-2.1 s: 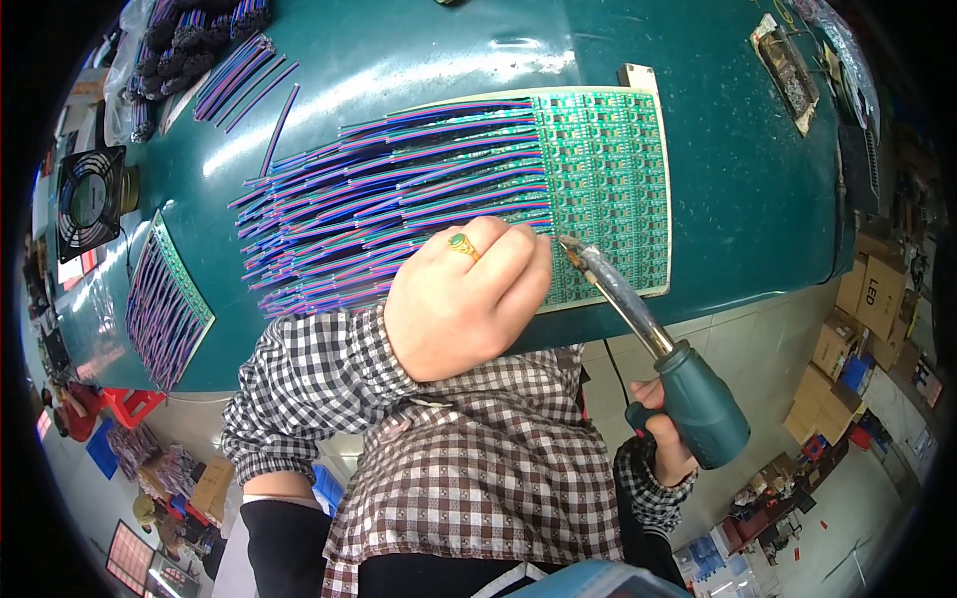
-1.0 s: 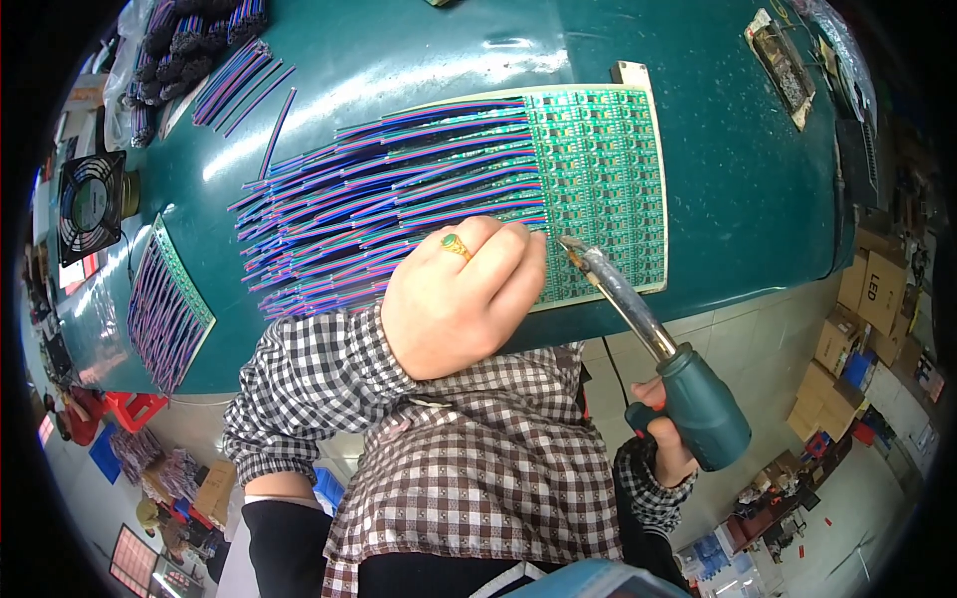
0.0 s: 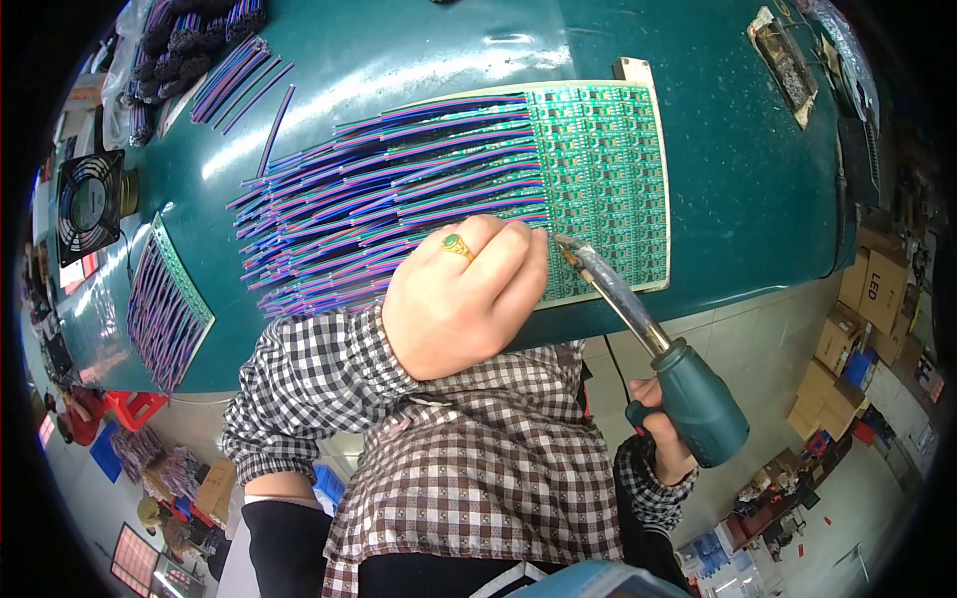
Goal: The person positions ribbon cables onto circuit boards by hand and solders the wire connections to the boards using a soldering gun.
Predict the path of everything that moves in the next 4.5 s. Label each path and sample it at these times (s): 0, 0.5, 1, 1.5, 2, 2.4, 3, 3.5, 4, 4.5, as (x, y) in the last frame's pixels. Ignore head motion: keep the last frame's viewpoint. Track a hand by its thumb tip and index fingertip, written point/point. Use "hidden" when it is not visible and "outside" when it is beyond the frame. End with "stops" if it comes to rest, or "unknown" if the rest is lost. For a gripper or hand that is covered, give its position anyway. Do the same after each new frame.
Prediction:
green soldering gun: (671, 357) (702, 350) (786, 237) (775, 213) (780, 221) (793, 240) (800, 223) (791, 251) (783, 223) (785, 228)
multicolored ribbon cable: (275, 129) (275, 129) (275, 129) (280, 104) (285, 86) (300, 83) (299, 89) (297, 96) hidden hidden
multicolored ribbon cable: (540, 227) (539, 222) (491, 240) (491, 240) (491, 240) hidden hidden hidden hidden hidden
left hand: (507, 282)/(537, 234) (507, 281)/(539, 229) (327, 225)/(335, 179) (287, 103)/(274, 101) (279, 105)/(276, 97) (289, 108)/(287, 95) (291, 111)/(291, 102) (288, 123)/(288, 114) unknown
right hand: (623, 430)/(656, 376) (664, 426)/(681, 361) (798, 271)/(760, 240) (790, 245)/(753, 219) (790, 240)/(759, 221) (801, 267)/(768, 236) (793, 280)/(765, 255) (801, 286)/(771, 255) (795, 254)/(760, 220) (784, 265)/(750, 235)

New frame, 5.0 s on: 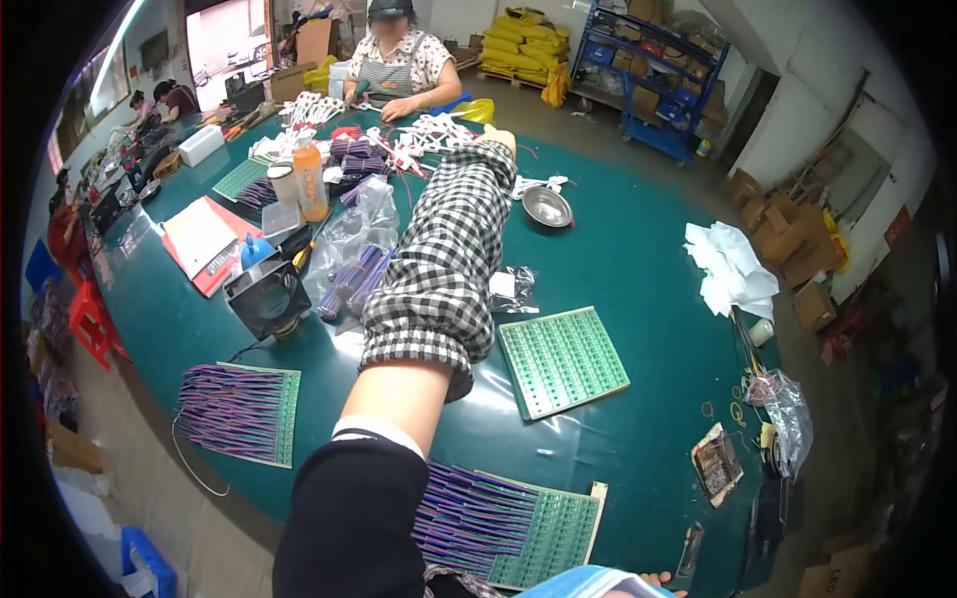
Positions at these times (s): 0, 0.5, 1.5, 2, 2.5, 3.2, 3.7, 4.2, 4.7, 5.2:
green soldering gun: (682, 576) (673, 564) outside hidden outside outside outside outside outside outside
left hand: (468, 129)/(464, 119) (492, 127)/(487, 122) (491, 568)/(501, 562) (479, 566)/(502, 559) (475, 576)/(503, 560) (471, 577)/(503, 559) (475, 575)/(502, 562) stops
right hand: (677, 591)/(654, 573) (681, 581)/(660, 569) outside unknown

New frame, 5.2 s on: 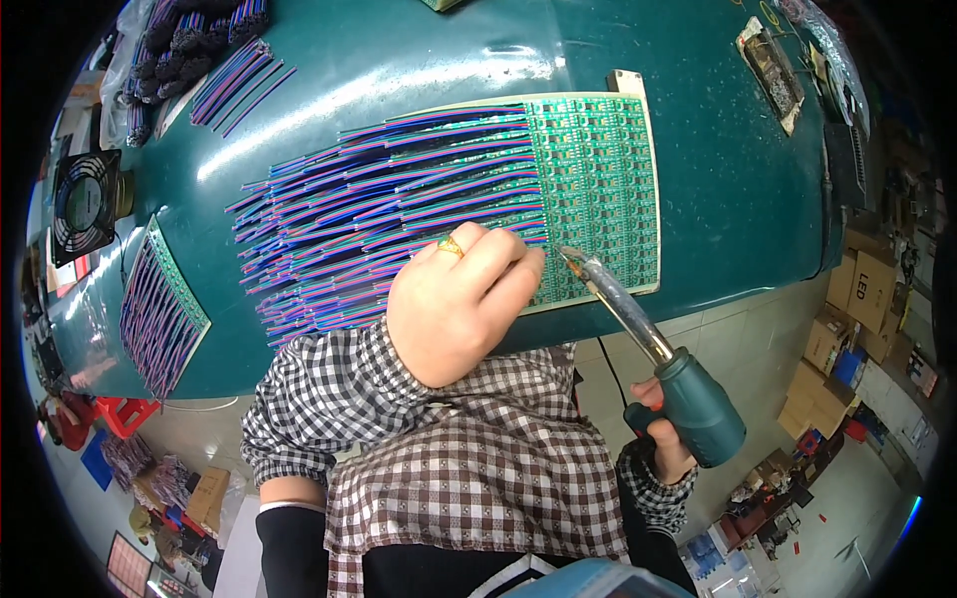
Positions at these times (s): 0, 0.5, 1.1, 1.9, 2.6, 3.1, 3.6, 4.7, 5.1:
green soldering gun: (674, 366) (711, 344) (787, 246) (781, 250) (775, 257) (763, 223) (777, 260) stops
left hand: (509, 281)/(535, 258) (505, 281)/(529, 251) (548, 289)/(548, 265) (544, 286)/(548, 263) (537, 279)/(545, 255) (542, 284)/(548, 260) (537, 292)/(539, 271) (521, 284)/(531, 265) (523, 287)/(531, 265)
right hand: (635, 436)/(658, 376) (697, 413)/(673, 366) (806, 275)/(761, 254) (799, 280)/(762, 246) (787, 282)/(753, 245) (764, 278)/(737, 258) (785, 286)/(757, 253) stops

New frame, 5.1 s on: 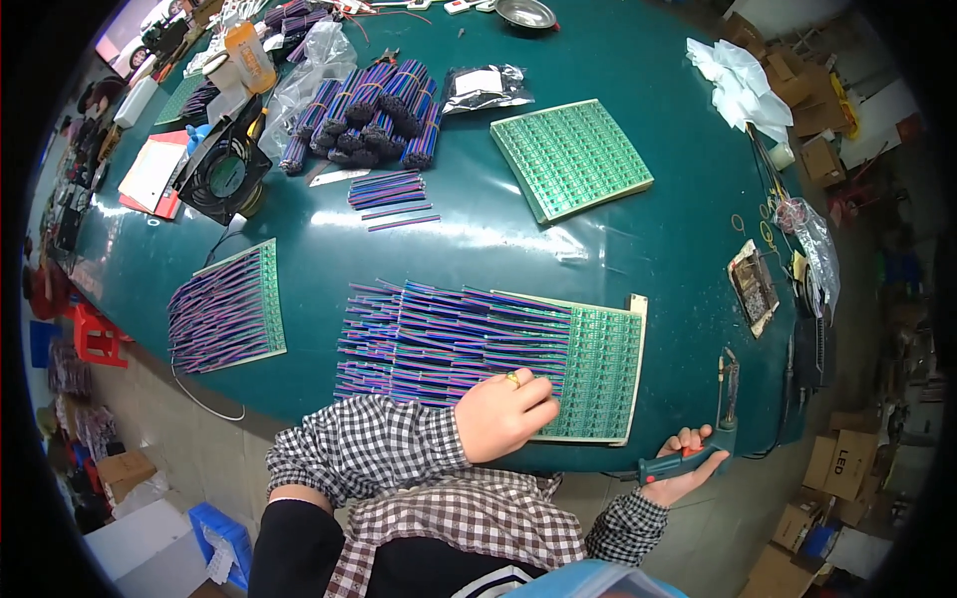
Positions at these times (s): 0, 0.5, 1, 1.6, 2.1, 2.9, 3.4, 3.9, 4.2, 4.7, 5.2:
green soldering gun: (724, 435) (724, 438) (727, 433) (723, 395) (737, 467) (724, 441) (682, 490) (645, 498) (630, 499) stops
multicolored ribbon cable: hidden hidden hidden hidden hidden (549, 418) (552, 394) (554, 398) stops
left hand: (535, 422)/(545, 408) (537, 421)/(555, 406) (470, 234)/(503, 194) (407, 29)/(381, 13) (450, 37)/(440, 33) (515, 423)/(544, 413) (517, 421)/(550, 395) (522, 420)/(551, 401) (526, 420)/(553, 403) stops
right hand: (725, 454)/(707, 431) (726, 453)/(708, 432) (730, 448)/(710, 429) (720, 456)/(694, 443) (732, 466)/(708, 448) (727, 475)/(700, 444) (673, 533)/(657, 491) (628, 538)/(629, 499) (594, 538)/(617, 505) (582, 537)/(612, 506) (580, 535)/(607, 509)

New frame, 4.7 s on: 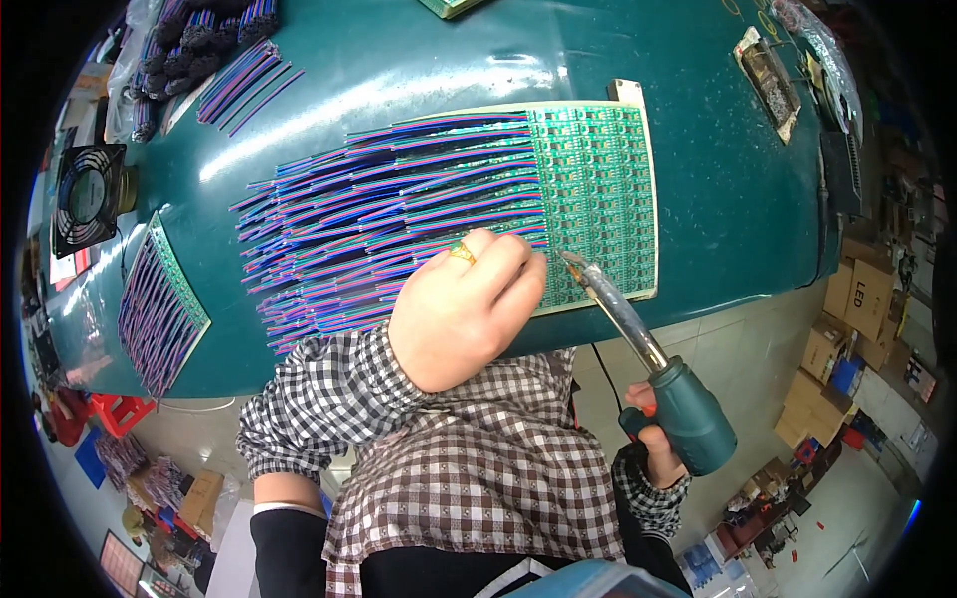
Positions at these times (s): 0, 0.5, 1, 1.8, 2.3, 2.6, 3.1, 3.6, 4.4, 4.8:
green soldering gun: (668, 374) (665, 373) (663, 372) (671, 373) (671, 372) (672, 371) (693, 362) (698, 360) (673, 365) (677, 365)
left hand: (514, 293)/(534, 262) (517, 297)/(534, 262) (518, 296)/(534, 262) (520, 298)/(536, 263) (511, 303)/(541, 261) (511, 303)/(540, 261) (511, 302)/(542, 259) (499, 307)/(536, 260) (502, 306)/(538, 261) unknown
right hand: (619, 438)/(650, 381) (616, 437)/(644, 387) (615, 435)/(641, 389) (621, 438)/(648, 384) (621, 441)/(646, 387) (625, 437)/(648, 390) (675, 429)/(672, 365) (682, 426)/(677, 364) (640, 434)/(662, 374) (644, 432)/(664, 371)

